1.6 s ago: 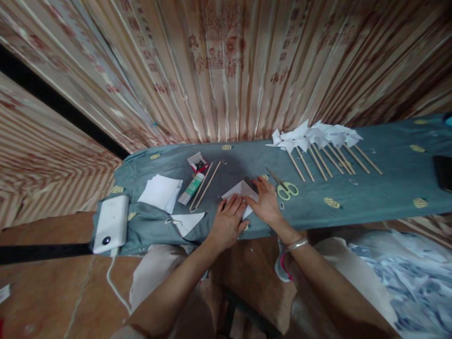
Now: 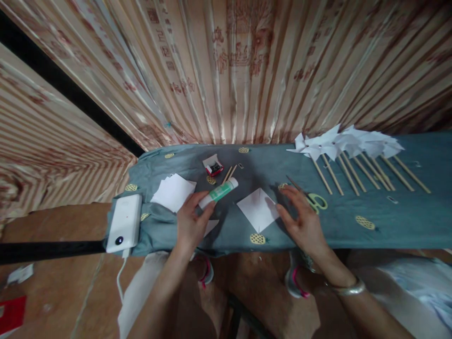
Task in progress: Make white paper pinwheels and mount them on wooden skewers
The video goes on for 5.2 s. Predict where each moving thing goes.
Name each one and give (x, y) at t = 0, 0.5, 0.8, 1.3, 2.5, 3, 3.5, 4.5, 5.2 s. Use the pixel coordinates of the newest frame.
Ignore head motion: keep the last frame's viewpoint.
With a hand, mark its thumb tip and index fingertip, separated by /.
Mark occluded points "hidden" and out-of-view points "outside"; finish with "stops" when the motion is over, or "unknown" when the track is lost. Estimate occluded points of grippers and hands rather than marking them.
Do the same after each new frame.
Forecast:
green and white glue tube: (220, 192) (280, 202) (289, 199) (293, 194) (275, 198) (271, 199) (273, 201) (273, 198) (271, 201)
translucent white glue cap: (205, 202) (245, 214) (204, 191) hidden (208, 189) stops
left hand: (213, 201)/(211, 194) (257, 216)/(253, 208) (212, 192)/(207, 187) (220, 197)/(220, 183) (266, 235)/(266, 219) stops
right hand: (277, 206)/(278, 192) (282, 197)/(278, 195) (300, 187)/(288, 192) (283, 197)/(285, 196) (262, 205)/(269, 201) (259, 207)/(264, 199) (261, 210)/(265, 205) (261, 206)/(264, 202) (260, 210)/(262, 204)

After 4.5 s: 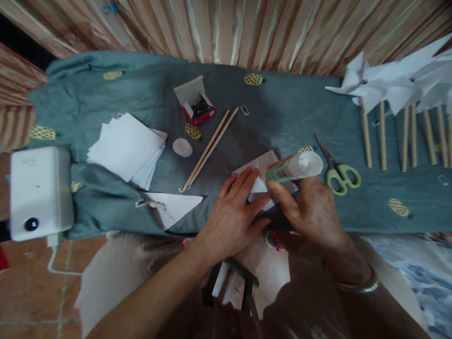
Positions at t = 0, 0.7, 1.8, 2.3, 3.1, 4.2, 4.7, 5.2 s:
white paper square with diagonal slits: (262, 180) (262, 180) (267, 183) (267, 189) stops
green and white glue tube: (290, 169) (287, 175) (324, 151) (315, 144) (285, 158) (261, 175) (189, 144) (186, 142)
translucent white glue cap: (182, 147) (182, 147) (182, 147) (178, 145) (242, 171) (236, 186) (161, 165) (162, 164)
left hand: (266, 220)/(269, 199) (266, 221)/(268, 201) (267, 219)/(270, 198) (189, 152)/(186, 132) (248, 185)/(239, 166) (239, 197)/(236, 178) (179, 165)/(174, 151) (188, 162)/(184, 140)
right hand: (270, 182)/(273, 174) (268, 188)/(270, 177) (302, 157)/(302, 156) (342, 134)/(317, 141) (313, 156)/(301, 152) (281, 181)/(274, 176) (247, 178)/(244, 155) (286, 174)/(279, 152)

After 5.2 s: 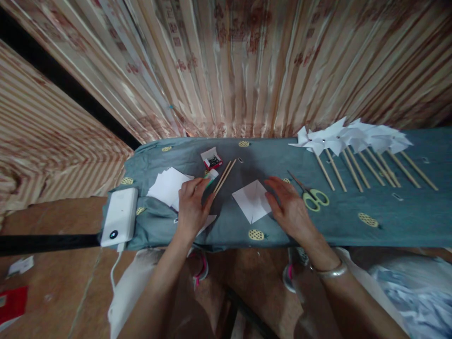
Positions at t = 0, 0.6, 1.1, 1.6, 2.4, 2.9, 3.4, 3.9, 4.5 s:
left hand: (210, 191)/(207, 179) (248, 221)/(251, 208) (251, 214)/(253, 212) (262, 223)/(262, 225) (259, 224)/(263, 221) stops
right hand: (267, 194)/(263, 183) (280, 210)/(270, 197) (272, 219)/(264, 208) (264, 223)/(263, 223) (264, 218)/(264, 221) (265, 218)/(265, 221) (267, 217)/(262, 214) (267, 221)/(258, 214) (275, 217)/(263, 207)

